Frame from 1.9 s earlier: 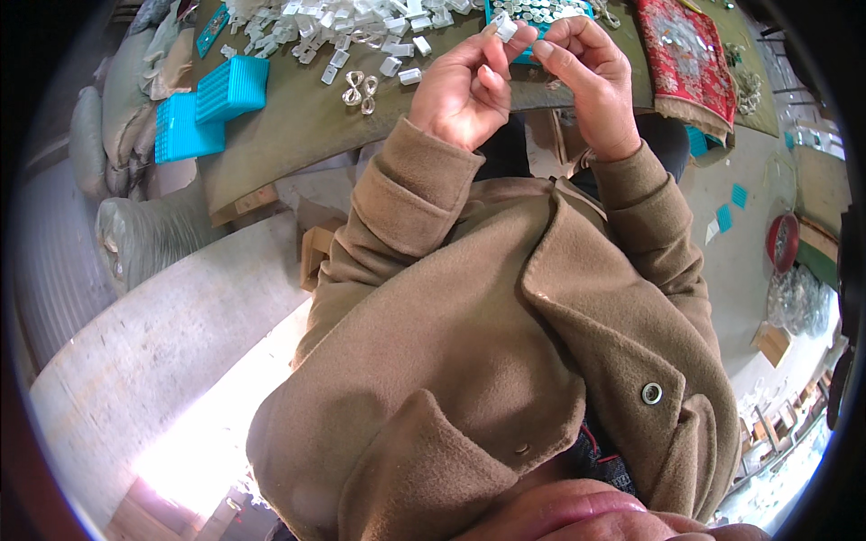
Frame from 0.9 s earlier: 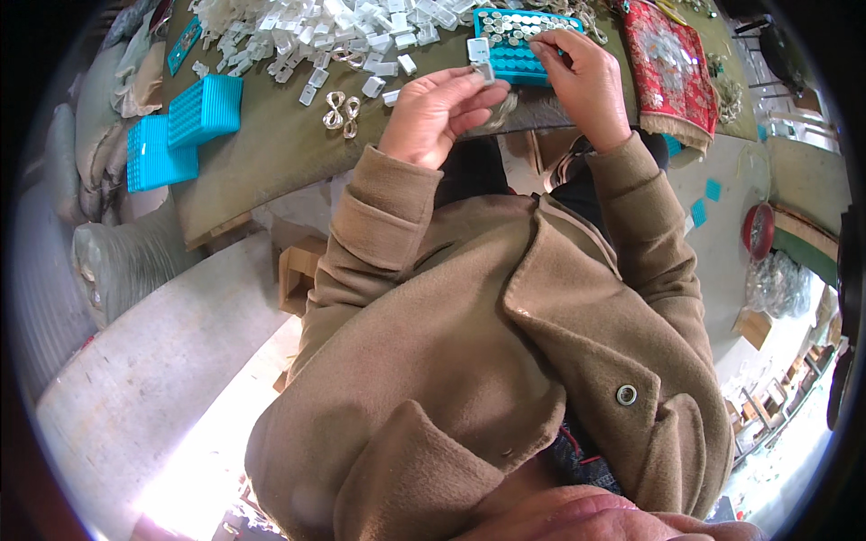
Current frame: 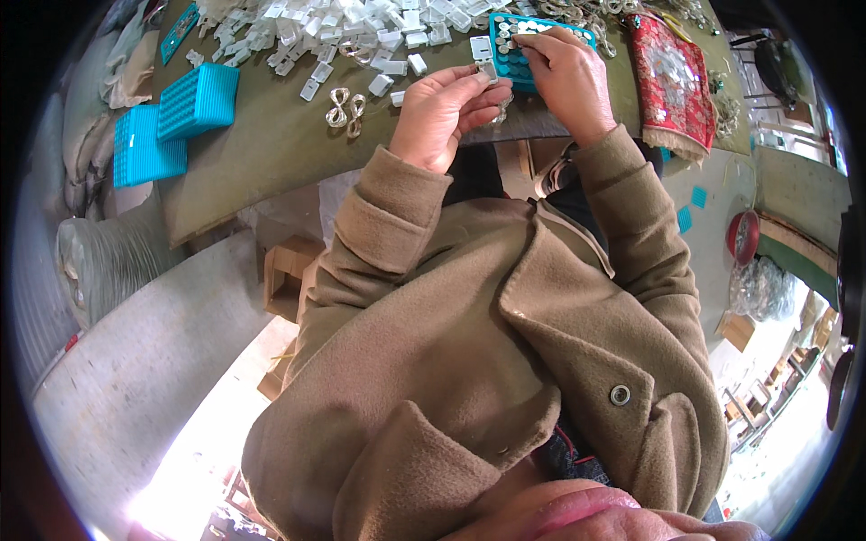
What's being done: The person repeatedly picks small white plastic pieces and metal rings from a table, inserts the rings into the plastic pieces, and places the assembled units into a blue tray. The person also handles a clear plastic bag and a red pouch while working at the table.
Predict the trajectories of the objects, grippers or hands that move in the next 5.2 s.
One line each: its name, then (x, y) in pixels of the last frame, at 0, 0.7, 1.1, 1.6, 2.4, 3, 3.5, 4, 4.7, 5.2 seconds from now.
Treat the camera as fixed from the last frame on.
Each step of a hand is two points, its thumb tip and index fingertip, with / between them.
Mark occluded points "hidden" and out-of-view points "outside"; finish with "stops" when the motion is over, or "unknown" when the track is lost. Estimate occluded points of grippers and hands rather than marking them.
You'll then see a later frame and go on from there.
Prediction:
small white plastic case with wire: (483, 58) (506, 67) (488, 56) (488, 58) (522, 75) (533, 65) (533, 85) (527, 100) (585, 120) (600, 136)
left hand: (478, 73)/(490, 70) (501, 85)/(504, 71) (478, 69)/(487, 68) (477, 70)/(489, 73) (521, 91)/(520, 74) (524, 89)/(532, 77) (504, 84)/(521, 85) (495, 68)/(518, 83) (583, 124)/(589, 116) (598, 141)/(599, 129)
right hand: (528, 48)/(521, 34) (516, 81)/(516, 71) (514, 73)/(507, 54) (511, 53)/(504, 46) (539, 84)/(533, 74) (542, 75)/(518, 60) (543, 67)/(510, 67) (527, 105)/(514, 59) (667, 107)/(669, 99) (618, 112)/(622, 101)

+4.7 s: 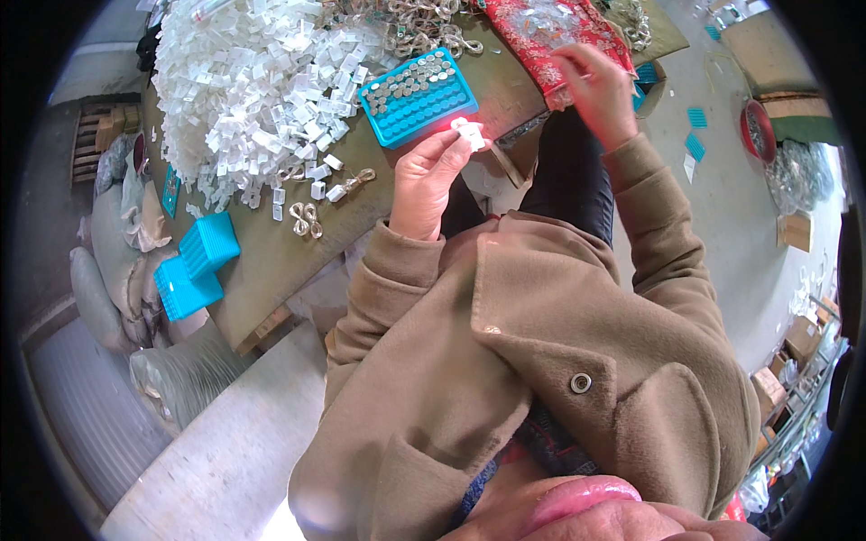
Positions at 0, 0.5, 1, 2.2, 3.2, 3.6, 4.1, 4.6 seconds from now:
small white plastic case with wire: (468, 134) (492, 138) (480, 139) (433, 153) (315, 191) (321, 189) hidden hidden
left hand: (465, 141)/(473, 127) (490, 145)/(491, 131) (465, 133)/(493, 137) (419, 147)/(437, 150) (326, 174)/(314, 166) (329, 185)/(308, 169) (286, 198)/(279, 185) (278, 193)/(281, 182)
right hand: (554, 61)/(552, 53) (519, 97)/(518, 84) (537, 116)/(530, 105) (450, 144)/(443, 143) (335, 46)/(332, 47) outside outside outside

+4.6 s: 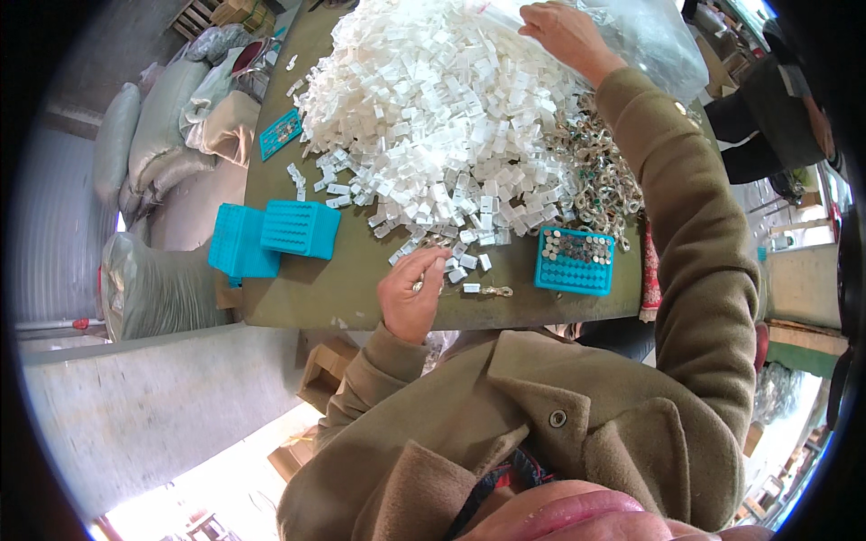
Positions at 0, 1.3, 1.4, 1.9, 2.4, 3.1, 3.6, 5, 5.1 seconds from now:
clear plastic zip bag: (507, 16) (416, 94) (435, 143) (341, 421) (409, 520) (413, 476) (396, 451) (414, 427) (412, 418)
left hand: (440, 262)/(445, 253) (322, 130)/(420, 116) (331, 109)/(414, 98) (267, 252)/(300, 206) (260, 442)/(283, 368) (322, 435)/(306, 384) (330, 439)/(282, 423) (326, 394)/(304, 377) (325, 385)/(301, 370)
right hand: (525, 28)/(532, 25) (488, 109)/(468, 95) (492, 169)/(466, 156) (430, 263)/(417, 236) (325, 452)/(295, 402) (343, 357)/(327, 351) (356, 388)/(354, 383) (478, 299)/(461, 283) (479, 302)/(460, 288)

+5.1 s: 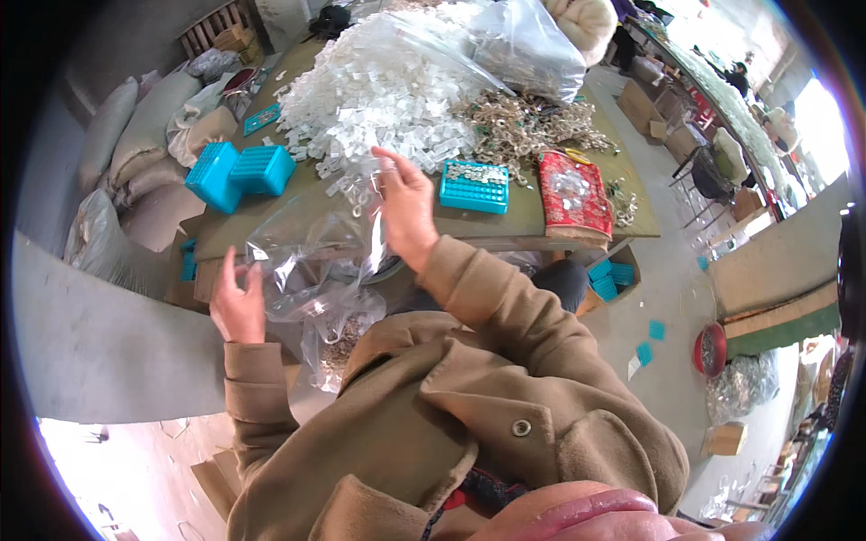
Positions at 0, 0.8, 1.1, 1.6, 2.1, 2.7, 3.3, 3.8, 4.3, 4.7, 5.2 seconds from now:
clear plastic zip bag: (318, 250) (332, 225) (299, 223) (317, 235) (310, 255) (266, 242) (271, 225) (282, 217) (291, 223) (320, 210) (299, 221)
small white plastic case with wire: (397, 207) (397, 207) (397, 207) (397, 207) (397, 207) (397, 207) (397, 207) (388, 192) (379, 176) (410, 140) (280, 189)
coiled wire bundles with white cases: (354, 204) (354, 204) (354, 204) (354, 204) (354, 204) (354, 204) (354, 204) (350, 208) (371, 169) (391, 152) (271, 194)
left hand: (250, 266)/(234, 249) (298, 292)/(300, 287) (200, 264)/(214, 252) (208, 255)/(235, 240) (241, 256)/(245, 248) (210, 247)/(217, 246) (226, 250)/(223, 235) (242, 245)/(236, 228) (245, 243)/(242, 223) (288, 232)/(277, 205) (279, 214)/(282, 199)
right hand: (384, 162)/(372, 152) (372, 111)/(372, 127) (364, 152)/(355, 169) (407, 149)/(391, 134) (380, 189)/(353, 193) (280, 260)/(293, 249) (372, 187)/(377, 162) (358, 223)/(357, 198) (372, 176)/(372, 168) (408, 99)/(402, 100) (289, 195)/(284, 188)

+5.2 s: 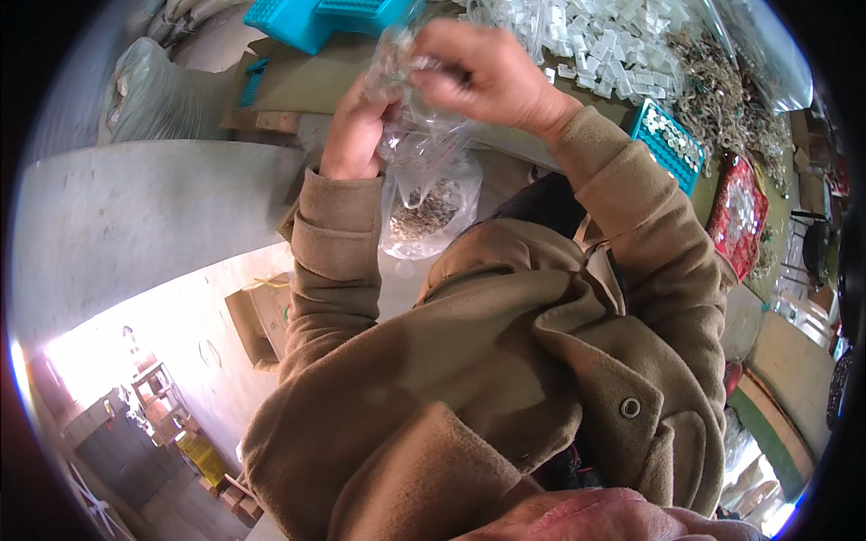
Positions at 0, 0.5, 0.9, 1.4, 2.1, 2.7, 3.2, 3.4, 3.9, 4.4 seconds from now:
clear plastic zip bag: (426, 101) (401, 75) (374, 75) (454, 37) (464, 44) (473, 55) (468, 40) (468, 20) outside (471, 5)
coiled wire bundles with white cases: (392, 68) (388, 75) (375, 91) (432, 51) (451, 43) (466, 36) hidden hidden hidden hidden
left hand: (395, 84)/(402, 59) (347, 76)/(345, 46) (297, 104)/(310, 79) (371, 62)/(372, 30) (412, 34)/(387, 5) (445, 54)/(377, 18) outside outside (473, 38)/(457, 43) (494, 55)/(479, 47)
right hand: (426, 75)/(417, 60) (400, 71)/(390, 38) (497, 5)/outside (532, 23)/outside (530, 87)/(532, 58) (569, 64)/(563, 54) (489, 69)/(485, 61) (493, 70)/(492, 65) (486, 1)/(486, 5) outside/(494, 4)

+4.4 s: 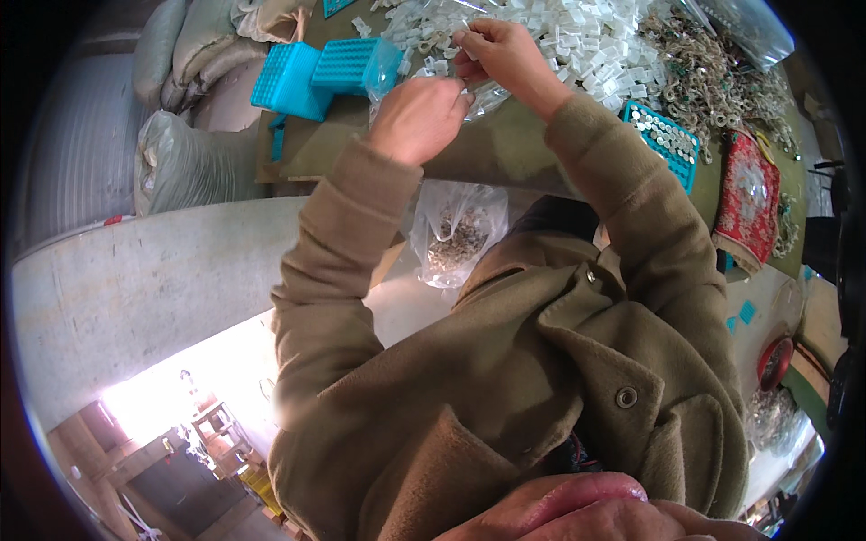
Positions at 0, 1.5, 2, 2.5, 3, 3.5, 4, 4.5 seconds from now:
clear plastic zip bag: (433, 65) (454, 78) stops
small white hinged plastic case: hidden (610, 147) (639, 115) (657, 69) (619, 42) (611, 55) (604, 68) (586, 55)
left hand: (470, 102)/(458, 95) (609, 129)/(617, 139) (642, 96)/(645, 104) (672, 91)/(652, 82) (650, 67)/(648, 65) (586, 24)/(590, 27) (616, 76)/(611, 66) (609, 66)/(603, 62)

